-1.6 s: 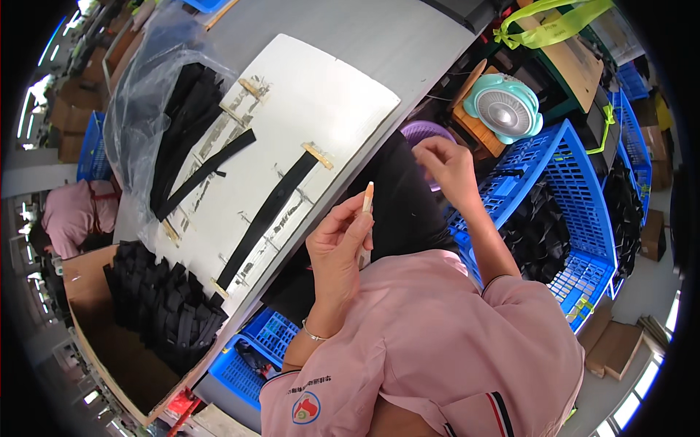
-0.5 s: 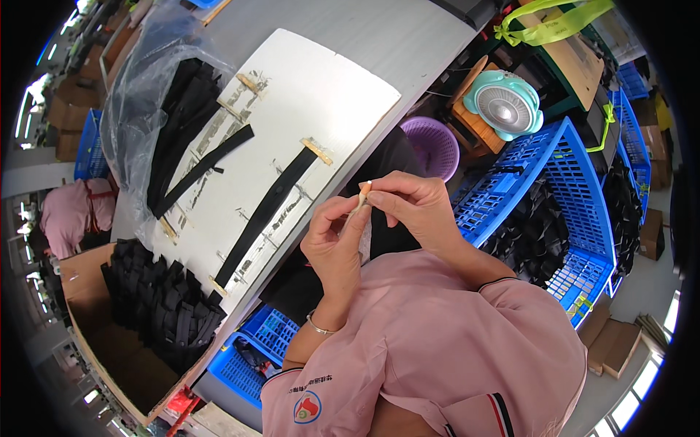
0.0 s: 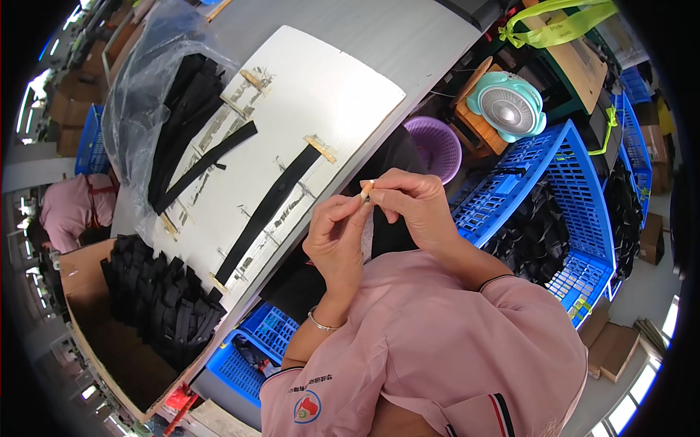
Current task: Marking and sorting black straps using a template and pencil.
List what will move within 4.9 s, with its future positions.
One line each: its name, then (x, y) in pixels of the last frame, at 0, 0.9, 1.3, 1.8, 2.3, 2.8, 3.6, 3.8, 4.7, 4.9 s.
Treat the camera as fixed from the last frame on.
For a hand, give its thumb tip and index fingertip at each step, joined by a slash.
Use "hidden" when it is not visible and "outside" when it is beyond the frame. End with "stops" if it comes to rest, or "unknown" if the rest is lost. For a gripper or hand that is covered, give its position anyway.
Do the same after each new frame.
white peel-off marking pencil: (363, 205) (356, 201) (359, 203) (356, 203) (357, 207) (351, 209) (343, 215) stops
left hand: (366, 209)/(358, 202) (360, 208)/(352, 202) (364, 209)/(355, 203) (360, 208)/(351, 193) (361, 213)/(354, 200) (357, 215)/(348, 200) (352, 218)/(343, 200) (350, 220)/(342, 205) (351, 221)/(344, 207) (348, 218)/(347, 203)
right hand: (377, 194)/(368, 191) (371, 192)/(362, 189) (372, 188)/(366, 191) (369, 196)/(361, 191) (370, 196)/(364, 196) (365, 200)/(356, 198) (359, 201)/(351, 201) (358, 204)/(350, 204) (356, 206)/(356, 208) (359, 202)/(358, 204)

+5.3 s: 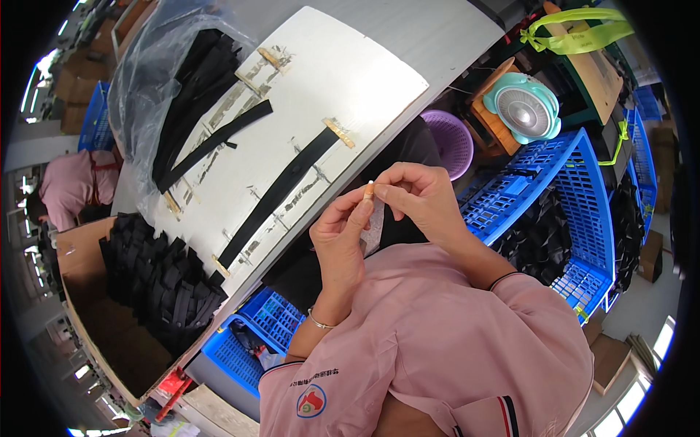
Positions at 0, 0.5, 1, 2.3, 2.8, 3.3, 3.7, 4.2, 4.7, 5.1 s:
white peel-off marking pencil: (366, 204) (372, 218) (381, 235) (390, 230) (392, 209) (386, 209) stops
curly orange paper strip: hidden (381, 184) (409, 159) (462, 144) hidden hidden hidden hidden hidden hidden
left hand: (363, 203)/(364, 187) (362, 199)/(368, 190) (384, 205)/(396, 200) (392, 207)/(402, 188) (397, 213)/(396, 187) (387, 217)/(384, 190) (388, 216)/(384, 192) (386, 215)/(384, 192) (386, 217)/(383, 195) (384, 218)/(378, 198)
right hand: (380, 189)/(375, 190) (388, 181)/(384, 181) (431, 128)/(435, 125) (479, 135)/(479, 136) (446, 145)/(442, 141) (403, 194)/(396, 191) (404, 195)/(395, 192) (402, 193)/(396, 191) (402, 195)/(395, 193) (397, 196)/(388, 195)

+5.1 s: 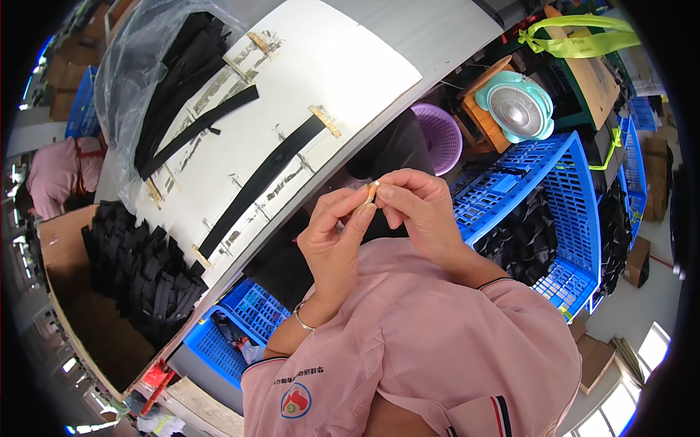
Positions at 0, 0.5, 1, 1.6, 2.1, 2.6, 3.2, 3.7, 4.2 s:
white peel-off marking pencil: (367, 201) (364, 203) (362, 201) (365, 198) (363, 196) (362, 195) (354, 190) stops
left hand: (369, 210)/(364, 189) (367, 211)/(361, 196) (361, 211)/(363, 203) (366, 214)/(368, 203) (364, 211)/(368, 200) (361, 211)/(366, 200) (349, 203)/(356, 195) (350, 207)/(360, 199) (348, 207)/(354, 198)

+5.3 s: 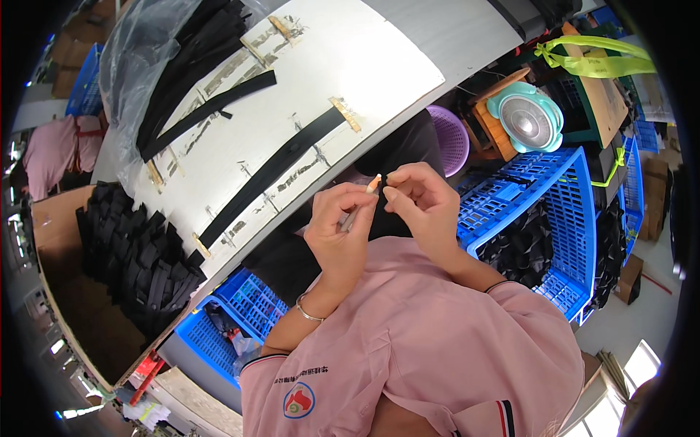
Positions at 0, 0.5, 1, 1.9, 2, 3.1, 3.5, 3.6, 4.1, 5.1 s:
white peel-off marking pencil: (358, 208) (360, 210) (356, 209) (362, 209) (362, 209) (372, 203) (373, 222) (374, 225) (372, 224) (378, 246)
left hand: (372, 203)/(369, 197) (371, 207)/(369, 202) (370, 209)/(366, 198) (372, 205)/(369, 188) (372, 205)/(370, 188) (372, 201)/(371, 180) (367, 199)/(380, 187) (369, 201)/(383, 190) (365, 199)/(380, 188) (372, 220)/(379, 195)
right hand: (388, 190)/(392, 182) (388, 192)/(389, 185) (399, 193)/(393, 186) (389, 193)/(379, 188) (389, 193)/(379, 188) (390, 188)/(391, 189) (399, 174)/(400, 173) (411, 159)/(412, 158) (481, 139)/(481, 126) (400, 211)/(393, 208)

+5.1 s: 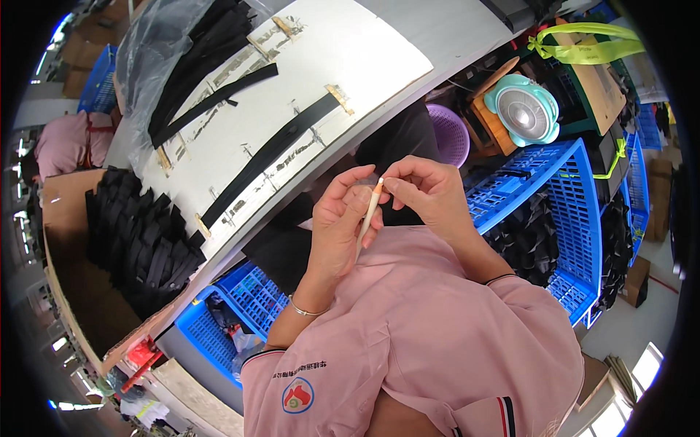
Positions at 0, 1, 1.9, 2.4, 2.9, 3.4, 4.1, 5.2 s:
white peel-off marking pencil: (369, 216) (370, 269) (392, 285) (391, 278) (394, 266) (387, 251) (393, 240) (396, 239)
left hand: (363, 189)/(370, 168) (365, 248)/(367, 228) (389, 287)/(388, 264) (390, 279)/(386, 259) (396, 268)/(395, 256) (390, 254)/(388, 237) (393, 245)/(394, 231) (397, 244)/(399, 229)
right hand: (389, 182)/(383, 179) (484, 155)/(477, 155) (402, 278)/(408, 275) (401, 277)/(409, 275) (406, 262)/(411, 259) (402, 247)/(409, 238) (404, 236)/(409, 232) (408, 234)/(411, 232)

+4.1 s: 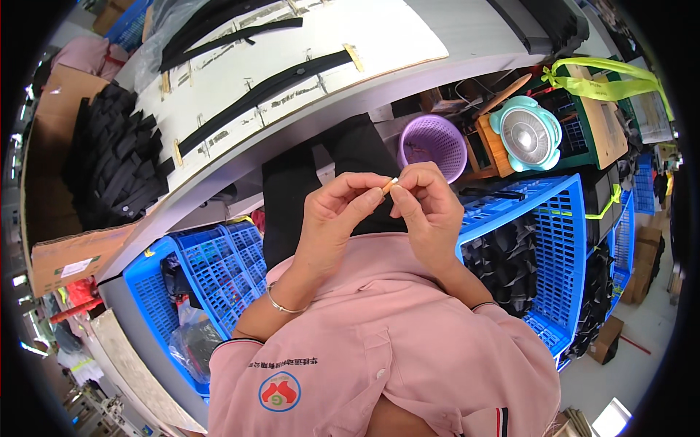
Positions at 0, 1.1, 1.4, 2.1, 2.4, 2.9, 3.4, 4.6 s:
white peel-off marking pencil: (380, 193) (383, 193) (375, 191) (376, 189) (378, 188) (357, 174) (356, 184) (353, 134)
left hand: (378, 198)/(382, 183) (383, 197)/(388, 182) (381, 193)/(385, 176) (381, 193)/(381, 167) (385, 192)/(383, 172) (367, 174)/(359, 160) (372, 179)/(365, 163) (294, 144)/(286, 125)
right hand: (393, 193)/(399, 187) (397, 191)/(401, 188) (392, 199)/(399, 195) (395, 183)/(398, 174) (396, 182)/(401, 178) (399, 182)/(401, 175) (390, 175)/(393, 177) (333, 125)/(327, 111)

